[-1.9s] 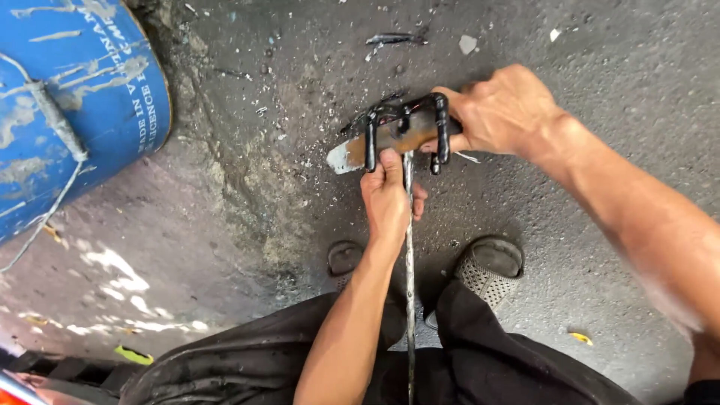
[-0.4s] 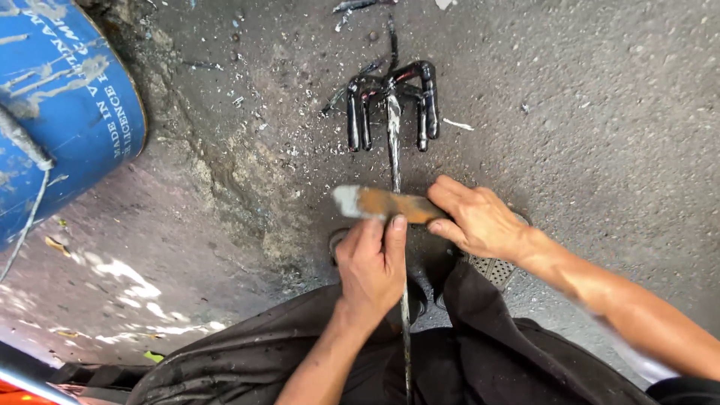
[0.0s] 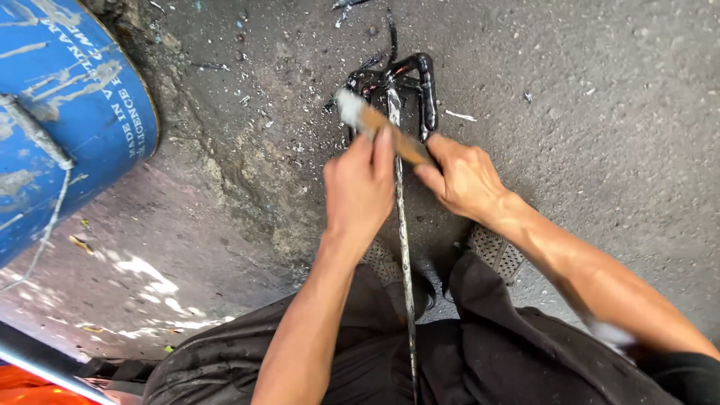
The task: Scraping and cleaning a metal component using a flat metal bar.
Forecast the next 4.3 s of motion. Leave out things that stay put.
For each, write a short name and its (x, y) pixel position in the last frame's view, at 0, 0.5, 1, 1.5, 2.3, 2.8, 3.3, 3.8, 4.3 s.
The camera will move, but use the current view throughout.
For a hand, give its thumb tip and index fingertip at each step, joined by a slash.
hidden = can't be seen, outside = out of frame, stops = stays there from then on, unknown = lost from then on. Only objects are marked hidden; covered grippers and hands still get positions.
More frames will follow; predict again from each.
rusty flat metal bar: (394, 136) (400, 158) (406, 140) (405, 135) (393, 105) (390, 113) (394, 113) (386, 114) (429, 117)
metal mixing rod with black pronged head: (401, 197) (401, 197) (401, 197) (401, 197) (400, 179) (398, 179) (400, 184) (396, 182) (402, 178)
left hand: (393, 135)/(390, 145) (391, 155)/(382, 167) (406, 122)/(385, 140) (396, 115)/(379, 132) (405, 103)/(357, 67) (398, 114)/(346, 75) (406, 114)/(351, 67) (384, 111)/(339, 61) (392, 142)/(355, 125)
right hand: (418, 177)/(440, 171) (424, 186)/(447, 183) (419, 175)/(437, 170) (411, 167)/(440, 164) (408, 153)/(432, 157) (409, 153)/(431, 152) (412, 155)/(424, 158) (409, 157)/(431, 156) (477, 178)/(476, 183)

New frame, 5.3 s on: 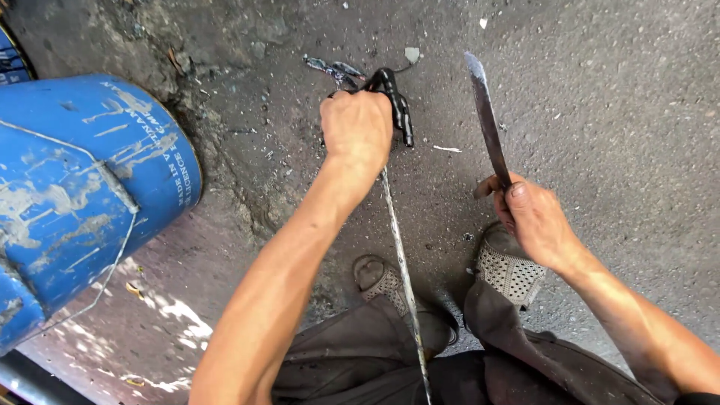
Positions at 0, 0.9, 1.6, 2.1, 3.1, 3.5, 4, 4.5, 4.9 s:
rusty flat metal bar: (492, 135) (451, 170) (406, 142) (399, 130) (396, 116) (397, 112) (391, 115) (381, 107) (377, 105)
metal mixing rod with black pronged head: (389, 197) (388, 193) (407, 196) (408, 191) (407, 182) (409, 178) stops
left hand: (372, 115)/(370, 123) (386, 187)/(404, 199) (392, 186)/(401, 198) (377, 129)/(388, 144) (371, 122)/(378, 131) (379, 129)/(365, 105) (383, 127)/(367, 97) (376, 119)/(371, 99) (375, 118)/(372, 106)
right hand: (516, 187)/(484, 193) (508, 203)/(480, 165) (457, 137)/(446, 122) (423, 144)/(445, 122) (421, 117)/(448, 83) (420, 120)/(455, 89) (421, 129)/(457, 99) (418, 122)/(450, 82) (408, 124)/(443, 85)

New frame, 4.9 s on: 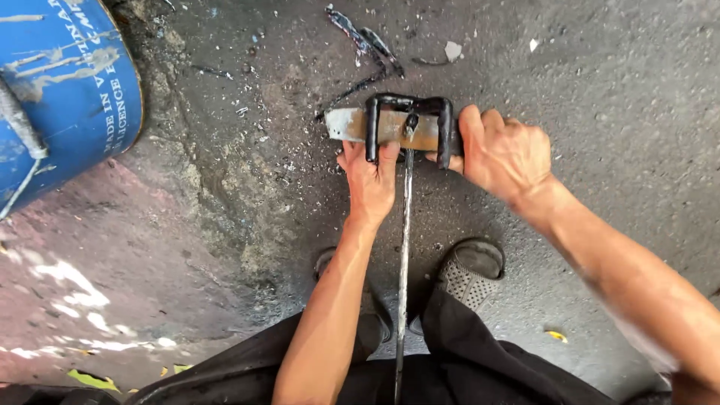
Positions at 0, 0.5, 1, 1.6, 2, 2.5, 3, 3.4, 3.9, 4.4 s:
rusty flat metal bar: (399, 129) (437, 180) (485, 223) (467, 200) (431, 199) (421, 177) (413, 175) (420, 154) (418, 155) (424, 142)
metal mixing rod with black pronged head: (407, 208) (410, 207) (410, 207) (410, 207) (410, 207) (414, 206) (412, 203) (412, 205) (404, 228) (403, 213)
left hand: (396, 145)/(388, 126) (411, 139)/(394, 128) (455, 79)/(428, 83) (400, 214)/(398, 220) (412, 217)/(399, 199) (402, 175)/(408, 201) (397, 168)/(408, 174) (402, 151)/(403, 182) (408, 150)/(406, 184) (411, 145)/(407, 179)
right hand: (431, 162)/(480, 131) (461, 208)/(493, 192) (511, 256)/(539, 240) (502, 233)/(515, 225) (455, 226)/(497, 200) (449, 199)/(494, 180) (441, 190)/(484, 174) (455, 181)/(500, 161) (448, 181)/(482, 165) (446, 168)/(486, 150)

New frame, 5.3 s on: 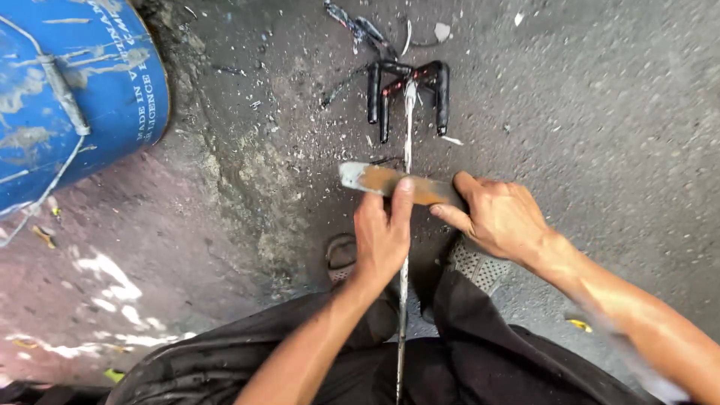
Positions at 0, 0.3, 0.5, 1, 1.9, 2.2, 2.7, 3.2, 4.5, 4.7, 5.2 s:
rusty flat metal bar: (407, 188) (409, 154) (407, 158) (398, 114) (410, 152) (470, 166) (409, 222) (410, 172) (418, 220) (417, 216) (419, 149)
metal mixing rod with black pronged head: (407, 174) (411, 187) (407, 179) (402, 172) (404, 189) (409, 191) (403, 196) (406, 196) (406, 189) (414, 187) (421, 201)
left hand: (409, 188)/(407, 193) (401, 156)/(404, 177) (398, 146)/(406, 148) (388, 115)/(384, 141) (397, 146)/(402, 145) (412, 236)/(420, 249) (398, 248)/(412, 250) (388, 170)/(398, 193) (385, 237)/(396, 249) (394, 212)/(402, 237) (394, 147)/(406, 150)
right hand: (435, 211)/(469, 199) (434, 180)/(466, 171) (438, 169)/(477, 154) (427, 136)/(486, 111) (438, 178)/(485, 168) (501, 208)/(513, 216) (436, 242)/(469, 223) (434, 189)/(476, 175) (443, 244)/(474, 218) (442, 238)/(481, 215) (449, 177)/(493, 158)

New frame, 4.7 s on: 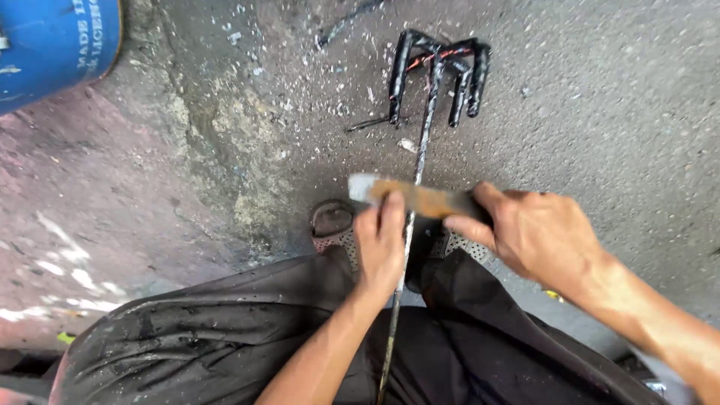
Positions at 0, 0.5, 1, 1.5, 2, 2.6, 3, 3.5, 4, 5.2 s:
rusty flat metal bar: (421, 200) (429, 126) (429, 127) (437, 73) (421, 181) (400, 187) (411, 133) (412, 128) (408, 172) (420, 141)
metal mixing rod with black pronged head: (420, 169) (427, 184) (418, 184) (423, 172) (419, 201) (400, 166) (402, 184) (401, 182) (402, 191) (402, 201)
left hand: (395, 194)/(400, 223) (403, 120)/(413, 126) (410, 125)/(421, 139) (425, 75)/(429, 105) (414, 172)/(419, 180) (379, 181)/(377, 214) (397, 120)/(401, 128) (387, 114)/(405, 134) (378, 156)/(391, 160) (401, 132)/(398, 131)
right hand: (450, 227)/(493, 205) (460, 160)/(507, 144) (454, 150)/(499, 133) (465, 108)/(512, 80) (442, 211)/(469, 197) (430, 215)/(466, 203) (440, 161)/(468, 149) (431, 164)/(483, 155) (433, 192)/(483, 173) (444, 168)/(485, 154)

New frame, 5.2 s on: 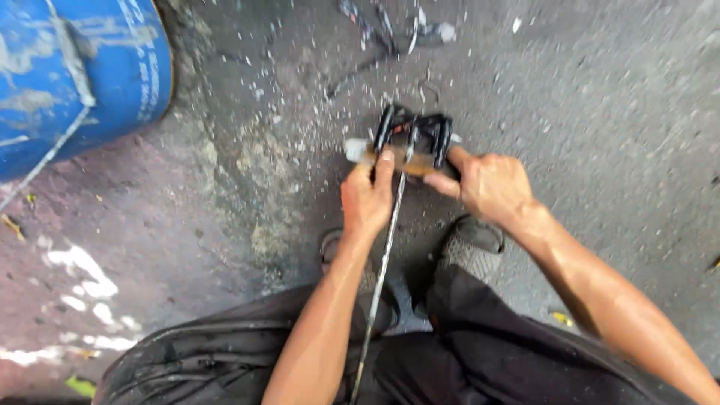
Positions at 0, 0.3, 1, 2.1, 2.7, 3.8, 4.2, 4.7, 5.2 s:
rusty flat metal bar: (405, 161) (400, 156) (397, 155) (387, 225) (391, 193) (403, 161) (405, 147) (474, 193) (530, 185)
metal mixing rod with black pronged head: (395, 214) (390, 213) (394, 205) (402, 201) (394, 203) (399, 211) (397, 219) (410, 218) (410, 218)
left hand: (388, 154)/(387, 155) (394, 155)/(403, 162) (393, 157)/(405, 166) (391, 229)/(387, 217) (399, 192)/(394, 206) (416, 167)/(403, 171) (414, 157)/(400, 169) (447, 175)/(435, 157) (435, 118)/(405, 116)
right hand: (427, 181)/(463, 168) (423, 173)/(455, 161) (424, 176)/(457, 151) (414, 249)/(437, 229) (416, 213)/(437, 202) (416, 196)/(429, 202) (415, 188)/(422, 202) (504, 239)/(485, 247) (541, 229)/(507, 234)

